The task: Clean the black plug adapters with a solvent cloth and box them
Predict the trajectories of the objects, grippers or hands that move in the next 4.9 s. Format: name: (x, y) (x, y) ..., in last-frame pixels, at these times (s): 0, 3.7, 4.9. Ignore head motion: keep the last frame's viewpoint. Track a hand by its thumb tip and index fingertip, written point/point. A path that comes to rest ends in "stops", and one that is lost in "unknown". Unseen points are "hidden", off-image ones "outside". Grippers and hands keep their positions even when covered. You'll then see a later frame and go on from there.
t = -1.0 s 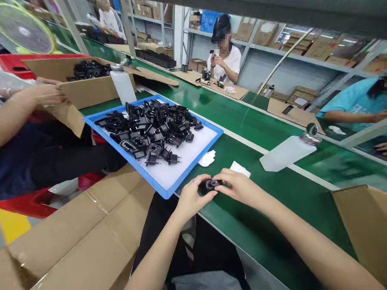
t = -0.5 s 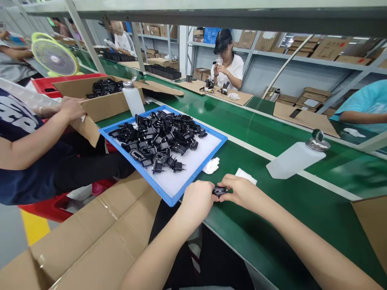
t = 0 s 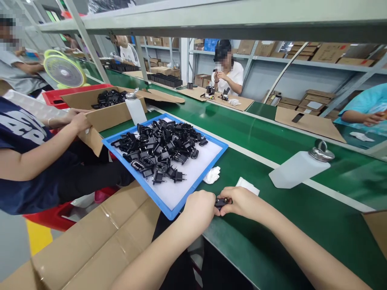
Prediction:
right hand: (220, 213)/(219, 204) (214, 178)/(212, 175) (227, 200)/(217, 196)

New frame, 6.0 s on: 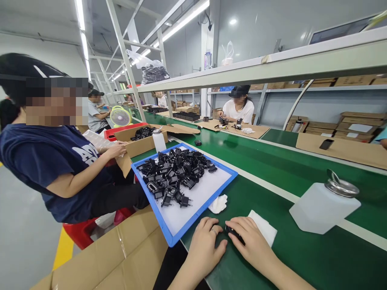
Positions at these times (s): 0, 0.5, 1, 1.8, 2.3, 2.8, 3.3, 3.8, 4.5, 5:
black two-pin plug cap: (233, 234) (234, 237) (234, 238) (231, 160) (230, 169) (229, 184) (223, 239) (259, 233) (256, 234) (277, 240)
black adapter body with circuit board: (198, 143) (198, 143) (198, 143) (198, 143) (210, 148) (188, 148) (198, 218) (211, 229) (223, 242) (218, 242)
folded white cloth: (264, 228) (264, 228) (264, 228) (264, 228) (264, 228) (264, 228) (264, 228) (256, 225) (233, 219) (253, 235)
left hand: (223, 239)/(225, 232) (222, 241)/(225, 233) (222, 241)/(226, 233) (218, 244)/(223, 249) (197, 207)/(204, 208) (214, 234)/(218, 232) (237, 231)/(231, 211) (226, 238)/(223, 218) (231, 256)/(231, 235) (223, 253)/(223, 232)
right hand: (233, 231)/(224, 225) (231, 236)/(222, 227) (228, 238)/(224, 223) (228, 160)/(229, 165) (214, 156)/(216, 157) (225, 182)/(222, 175) (229, 237)/(221, 228) (254, 237)/(259, 241) (253, 241)/(242, 219) (273, 244)/(258, 225)

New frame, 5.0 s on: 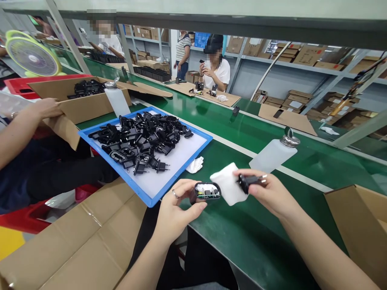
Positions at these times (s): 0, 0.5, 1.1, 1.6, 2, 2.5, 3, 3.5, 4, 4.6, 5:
black two-pin plug cap: (247, 182) (229, 195) (224, 191) (238, 178) (227, 173) (212, 200) (222, 181) (216, 182) (209, 193) (227, 181) (211, 191)
black adapter body with circuit board: (206, 193) (214, 205) (212, 212) (204, 208) (199, 204) (190, 201) (191, 198) (194, 196) (186, 194) (186, 198) (193, 197)
folded white cloth: (229, 183) (203, 189) (202, 189) (226, 187) (212, 177) (212, 177) (213, 179) (211, 179) (204, 180) (219, 182) (220, 180)
left hand: (202, 202)/(202, 185) (205, 211)/(207, 193) (205, 220)/(205, 204) (202, 218)/(202, 199) (200, 217)/(200, 197) (199, 215)/(198, 196) (197, 209)/(196, 192) (198, 202)/(197, 189) (193, 198)/(190, 187) (195, 205)/(190, 189) (199, 204)/(196, 190)
right hand: (245, 186)/(232, 174) (232, 206)/(214, 188) (229, 200)/(210, 186) (239, 179)/(226, 175) (222, 177)/(217, 166) (209, 207)/(203, 192) (219, 182)/(224, 184) (214, 184)/(220, 185) (207, 196)/(205, 191) (227, 182)/(227, 182) (210, 195)/(207, 187)

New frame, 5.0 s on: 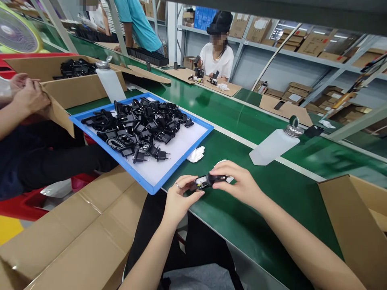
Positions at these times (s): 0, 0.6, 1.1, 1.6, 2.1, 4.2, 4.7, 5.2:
black two-pin plug cap: (215, 179) (205, 183) (206, 185) (207, 185) (209, 184) hidden hidden hidden
left hand: (202, 192)/(199, 178) (203, 192)/(200, 179) (206, 192)/(203, 177) (204, 190)/(202, 179) (205, 188)/(204, 184) unknown
right hand: (214, 183)/(211, 175) (206, 186)/(202, 179) (206, 189)/(203, 184) (204, 187)/(202, 182) (212, 188)/(210, 182) (347, 181)/(339, 181) (227, 165)/(226, 157) (226, 166)/(230, 165)

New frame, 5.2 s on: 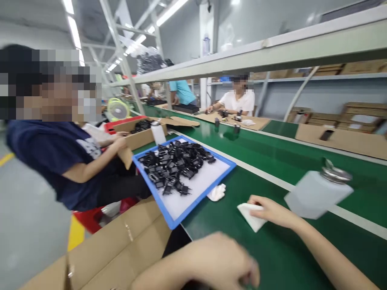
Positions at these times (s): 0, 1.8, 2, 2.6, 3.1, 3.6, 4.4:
folded white cloth: (252, 215) (257, 191) (258, 187) (260, 184) (259, 187) (375, 203) (342, 165)
left hand: (265, 289)/(259, 266) (259, 185)/(261, 183) (256, 183)/(259, 181) (257, 188)/(259, 181) (260, 193)/(260, 186) (246, 171)/(247, 176) (254, 182)/(253, 186)
right hand: (248, 209)/(252, 207) (257, 192)/(254, 181) (259, 193)/(256, 178) (264, 183)/(262, 175) (259, 186)/(256, 182) (355, 190)/(351, 190) (339, 169)/(336, 165)

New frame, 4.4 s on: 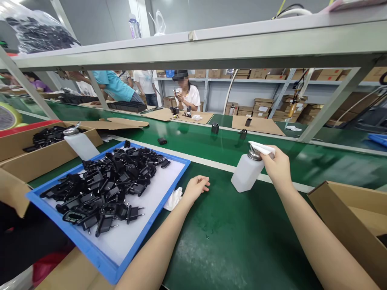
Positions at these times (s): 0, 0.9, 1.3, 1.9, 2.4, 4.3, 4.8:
folded white cloth: (261, 148) (260, 147) (259, 148) (257, 150) (260, 151) hidden (272, 150)
black adapter body with circuit board: (162, 141) (162, 141) (162, 141) (162, 141) (197, 147) (173, 256) (181, 246)
left hand: (208, 177)/(208, 181) (210, 181)/(210, 185) (210, 182)/(211, 186) (205, 166)/(206, 169) (194, 150)/(188, 143) (199, 241)/(192, 214) (195, 240)/(190, 214)

